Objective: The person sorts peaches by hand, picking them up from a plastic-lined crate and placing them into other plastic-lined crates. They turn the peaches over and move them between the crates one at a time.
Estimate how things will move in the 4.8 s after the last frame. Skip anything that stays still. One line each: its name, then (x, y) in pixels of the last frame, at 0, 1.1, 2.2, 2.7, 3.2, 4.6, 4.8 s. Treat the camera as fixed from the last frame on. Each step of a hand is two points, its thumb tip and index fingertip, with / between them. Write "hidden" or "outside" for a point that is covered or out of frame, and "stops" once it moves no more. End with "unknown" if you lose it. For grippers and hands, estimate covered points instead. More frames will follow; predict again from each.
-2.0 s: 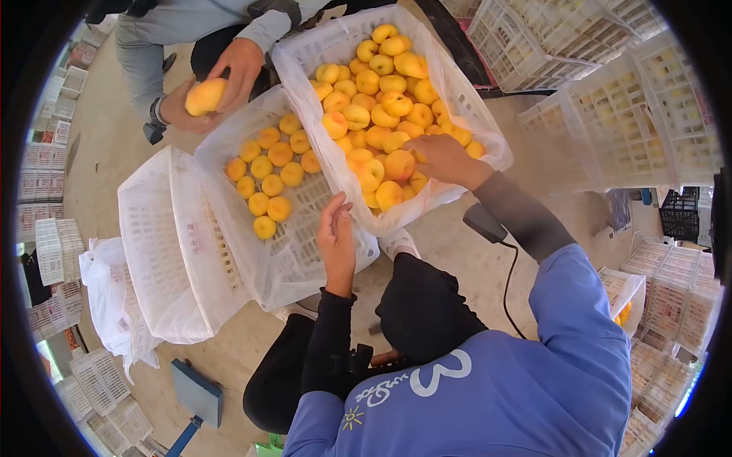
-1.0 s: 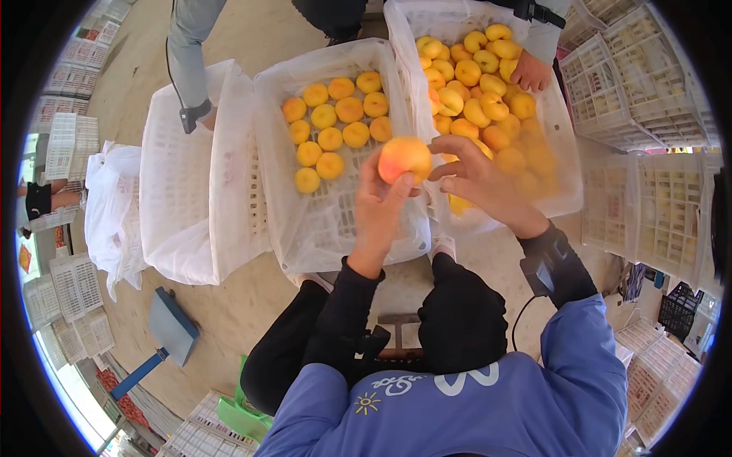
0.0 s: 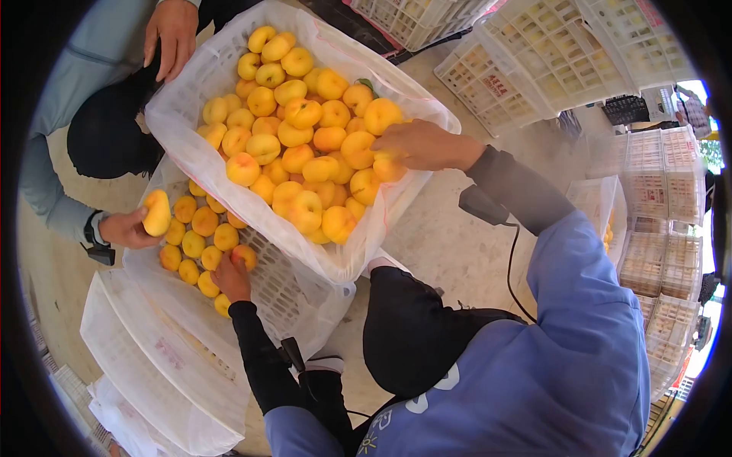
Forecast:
yellow-orange peach: (389, 166) (288, 288) (274, 263) (281, 253) stops
yellow peach: hidden hidden hidden hidden (316, 172) (210, 313) (239, 306)
left hand: (240, 259)/(229, 252) (276, 302)/(256, 276) (271, 261)/(266, 258) (281, 254)/(281, 253) (272, 274)/(253, 266) (213, 316)/(199, 304) (241, 305)/(229, 297)
right hand: (403, 159)/(380, 150) (373, 219)/(364, 180) (382, 150)/(386, 142) (381, 153)/(385, 148) (330, 175)/(313, 154) (382, 163)/(374, 149) (381, 162)/(376, 152)

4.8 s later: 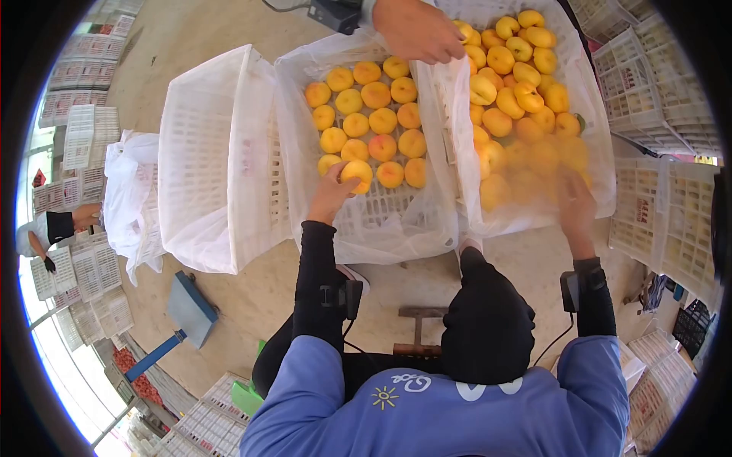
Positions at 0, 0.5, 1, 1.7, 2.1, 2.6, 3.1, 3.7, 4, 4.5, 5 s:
yellow-orange peach: hidden hidden (486, 159) (487, 159) (507, 144) (492, 191) (337, 166) (341, 191) stops
left hand: (357, 177)/(349, 162) (361, 179)/(353, 168) (360, 180)/(350, 173) (413, 165)/(405, 144) (438, 177)/(436, 156) (479, 184)/(482, 167) (338, 169)/(329, 157) (337, 192)/(329, 186) (338, 191)/(332, 182) (342, 163)/(329, 148) (385, 161)/(377, 143)
right hand: (562, 182)/(563, 172) (562, 182)/(563, 175) (557, 187)/(558, 185) (500, 174)/(488, 142) (509, 158)/(511, 146) (500, 193)/(499, 168) (553, 188)/(561, 167) (556, 188)/(556, 176) (555, 189)/(556, 180) (561, 153)/(561, 133) (554, 166)/(550, 141)

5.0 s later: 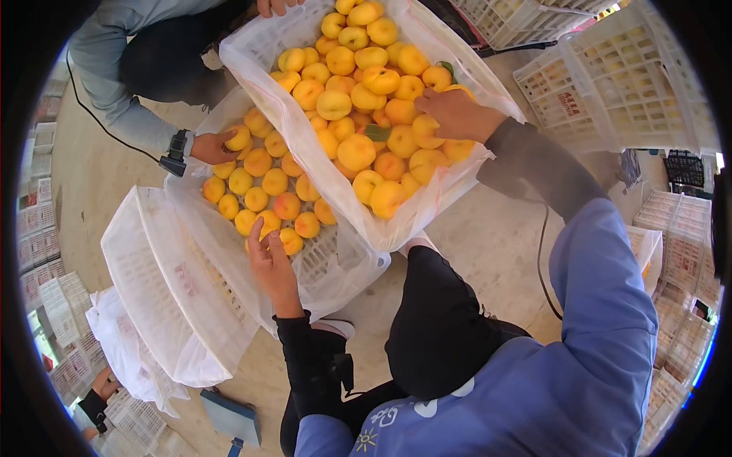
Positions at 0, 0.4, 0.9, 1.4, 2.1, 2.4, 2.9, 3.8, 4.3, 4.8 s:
yellow-orange peach: (428, 130) (421, 131) (342, 213) (295, 228) (342, 240) (294, 270) (293, 281) (291, 283) stops
left hand: (273, 233)/(260, 221) (323, 229)/(313, 211) (344, 240)/(316, 205) (288, 236)/(281, 221) (340, 245)/(327, 235) (293, 273)/(284, 260) (286, 283)/(278, 277) (278, 280)/(269, 270) (251, 279)/(226, 268) (255, 276)/(230, 271)
right hand: (440, 130)/(422, 109) (431, 145)/(420, 118) (351, 222)/(339, 185) (425, 170)/(417, 141) (422, 165)/(418, 152) (424, 166)/(420, 154) (424, 166)/(421, 154) (428, 174)/(426, 161) (414, 87)/(400, 73) (417, 86)/(405, 69)

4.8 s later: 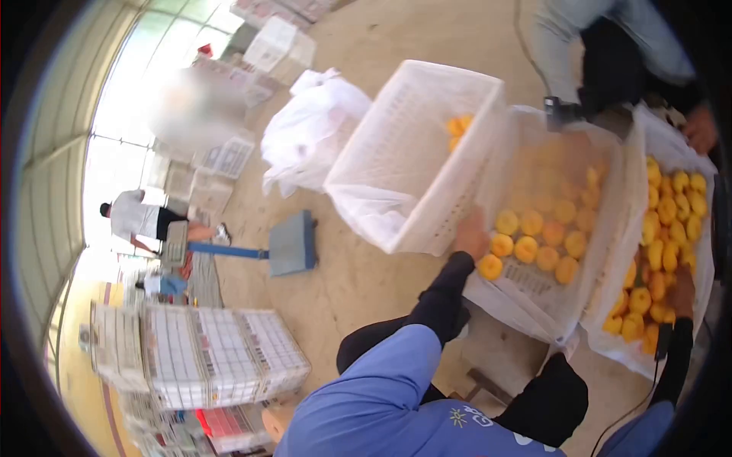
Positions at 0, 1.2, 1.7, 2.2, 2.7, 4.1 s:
pale yellow peach: hidden (548, 436) (551, 427) (588, 363) (540, 264) (513, 273)
left hand: (486, 234)/(479, 209) (508, 429)/(545, 391) (530, 440)/(567, 385) (567, 360)/(589, 335) (541, 277)/(539, 246) (510, 273)/(515, 257)
right hand: (671, 280)/(677, 262) (552, 434)/(575, 423) (557, 424)/(583, 407) (597, 379)/(609, 341) (628, 339)/(638, 325) (663, 323)/(670, 312)

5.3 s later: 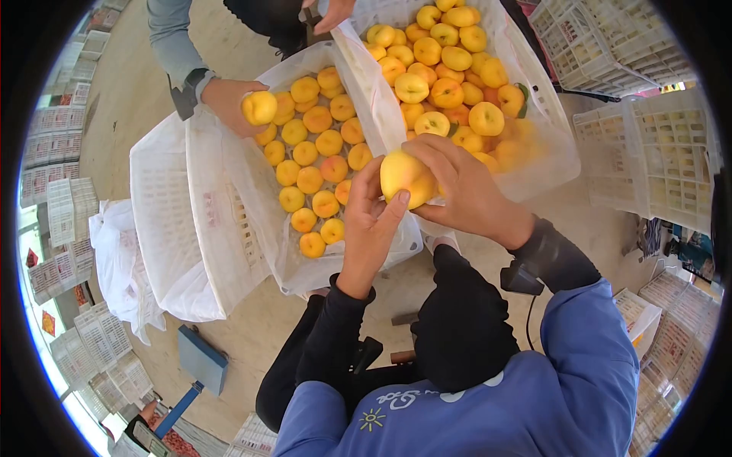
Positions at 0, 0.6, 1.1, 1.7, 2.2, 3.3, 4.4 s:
yellow peach: (406, 177) (352, 217) (358, 221) (361, 222) (359, 217) hidden (355, 218)
yellow peach: hidden hidden hidden (469, 115) (465, 118) (403, 170) hidden
left hand: (404, 193)/(384, 158) (349, 220)/(344, 203) (355, 224)/(351, 206) (365, 236)/(356, 206) (365, 231)/(353, 203) (393, 185)/(373, 150) (386, 217)/(391, 207)
right hand: (420, 201)/(413, 147) (477, 171)/(480, 148) (480, 171)/(483, 155) (477, 118)/(477, 96) (474, 123)/(480, 106) (426, 159)/(406, 153) (474, 172)/(473, 159)

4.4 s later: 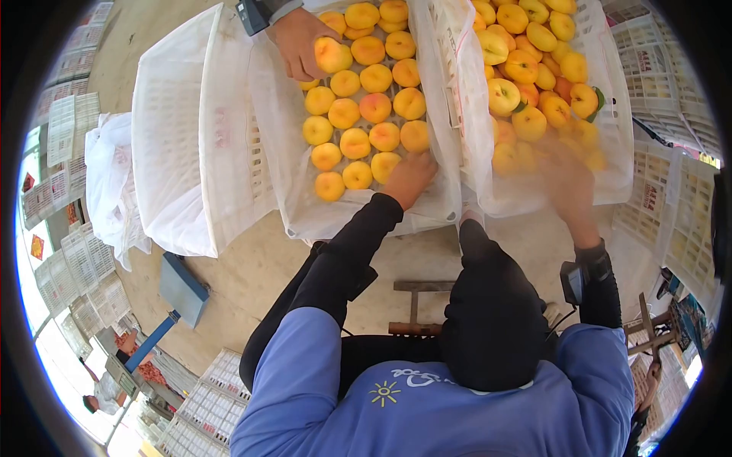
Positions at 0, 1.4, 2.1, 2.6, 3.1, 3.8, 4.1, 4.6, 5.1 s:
yellow-orange peach: hidden hidden (534, 144) (519, 135) (472, 165) (382, 190) stops
left hand: (424, 176)/(432, 166) (399, 207)/(398, 194) (410, 202)/(403, 199) (367, 163)/(373, 152) (464, 174)/(456, 135) (384, 191)/(375, 178) (385, 192)/(374, 183) (381, 193)/(372, 171) (381, 195)/(372, 178)
right hand: (544, 161)/(546, 146) (552, 156)/(553, 152) (559, 158)/(561, 155) (519, 163)/(518, 115) (482, 196)/(496, 120) (530, 171)/(533, 152) (519, 171)/(521, 149) (385, 183)/(397, 166) (391, 170)/(401, 154)

